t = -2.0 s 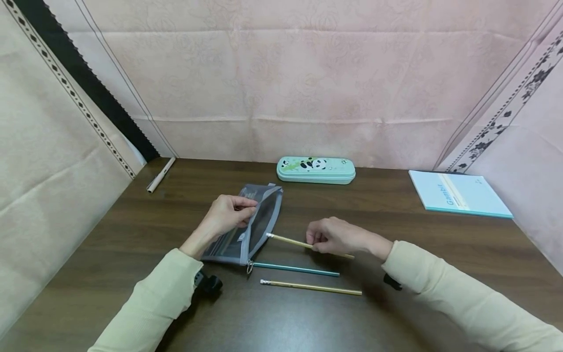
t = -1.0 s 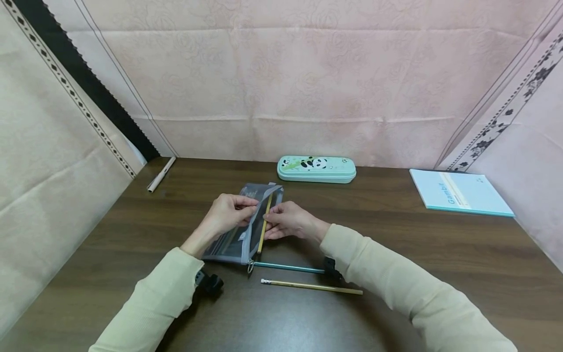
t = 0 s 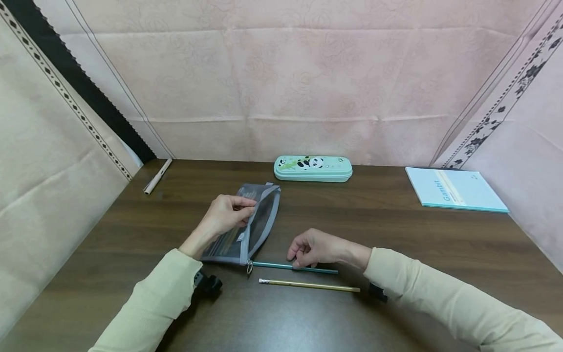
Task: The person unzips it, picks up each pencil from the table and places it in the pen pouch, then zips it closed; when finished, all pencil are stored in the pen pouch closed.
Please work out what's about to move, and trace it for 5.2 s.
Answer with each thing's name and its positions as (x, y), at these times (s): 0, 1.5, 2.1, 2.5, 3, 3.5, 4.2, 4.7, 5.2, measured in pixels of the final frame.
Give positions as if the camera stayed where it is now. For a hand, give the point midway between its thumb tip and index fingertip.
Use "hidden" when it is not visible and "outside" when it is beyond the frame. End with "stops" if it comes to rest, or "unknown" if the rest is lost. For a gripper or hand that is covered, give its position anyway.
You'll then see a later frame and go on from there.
teal pencil: (293, 268) (300, 237) (263, 225) hidden hidden hidden hidden hidden hidden
yellow pencil: (309, 286) (309, 286) (309, 286) (309, 286) (309, 286) (309, 286) (303, 264) (278, 236) (265, 226)
right hand: (290, 264) (295, 237) (260, 221) (258, 222) (293, 259) (302, 283) (296, 263) (272, 227) (262, 215)

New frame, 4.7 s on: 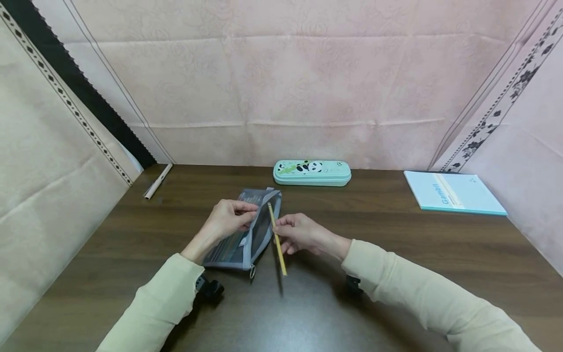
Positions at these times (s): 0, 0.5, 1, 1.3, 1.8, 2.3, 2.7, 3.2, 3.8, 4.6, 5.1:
gray mesh pen pouch: (245, 230) (245, 230) (247, 230) (247, 230) (248, 230) (248, 230) (248, 230) (248, 230) (248, 230) (266, 234) (300, 225)
yellow pencil: (277, 240) (265, 229) (259, 233) (285, 234) (282, 234) (281, 237) (282, 239) (269, 230) hidden hidden hidden
left hand: (255, 212) (256, 212) (257, 211) (257, 211) (257, 211) (257, 211) (257, 211) (258, 212) (258, 211) (271, 220) (250, 233)
right hand: (271, 230) (261, 218) (262, 221) (267, 224) (278, 232) (278, 239) (279, 239) (266, 228) (261, 226) (301, 209) (338, 212)

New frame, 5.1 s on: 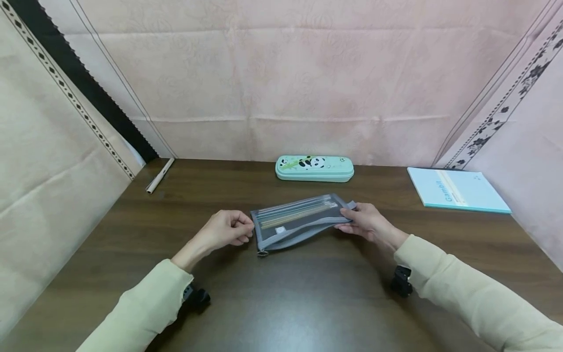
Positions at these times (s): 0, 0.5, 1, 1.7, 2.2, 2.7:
gray mesh pen pouch: (302, 221) (320, 220) (327, 219) (332, 219) (330, 217) hidden
left hand: (252, 229) (271, 225) (280, 223) stops
right hand: (340, 209) (358, 213) (351, 212) (287, 255) (317, 237) unknown

